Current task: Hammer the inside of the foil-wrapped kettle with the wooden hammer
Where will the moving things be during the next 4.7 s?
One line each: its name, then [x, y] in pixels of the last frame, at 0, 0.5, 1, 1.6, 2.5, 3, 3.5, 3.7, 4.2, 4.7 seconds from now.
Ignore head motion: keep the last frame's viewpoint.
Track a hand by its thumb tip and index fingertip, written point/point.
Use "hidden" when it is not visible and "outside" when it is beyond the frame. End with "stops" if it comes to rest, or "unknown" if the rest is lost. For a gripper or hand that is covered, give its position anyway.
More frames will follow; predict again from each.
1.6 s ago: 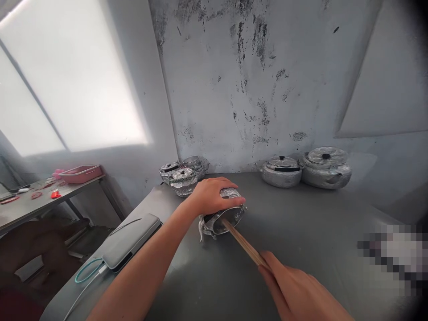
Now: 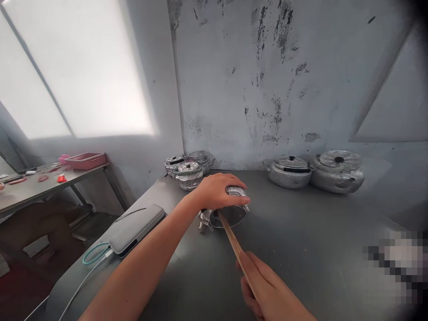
wooden-handled hammer: [235, 244] [237, 243] [240, 239] [237, 235] [234, 240] [234, 238] [234, 236] [233, 240] [234, 244] [234, 244]
left hand: [251, 200]/[249, 191] [250, 199]/[248, 190] [250, 199]/[248, 190] [246, 194]/[245, 187] [244, 192]/[243, 186] stops
right hand: [237, 246]/[237, 274] [230, 250]/[225, 265] [242, 241]/[238, 262] [238, 237]/[238, 260] [238, 241]/[237, 263] [237, 241]/[232, 259] [239, 244]/[233, 260] stops

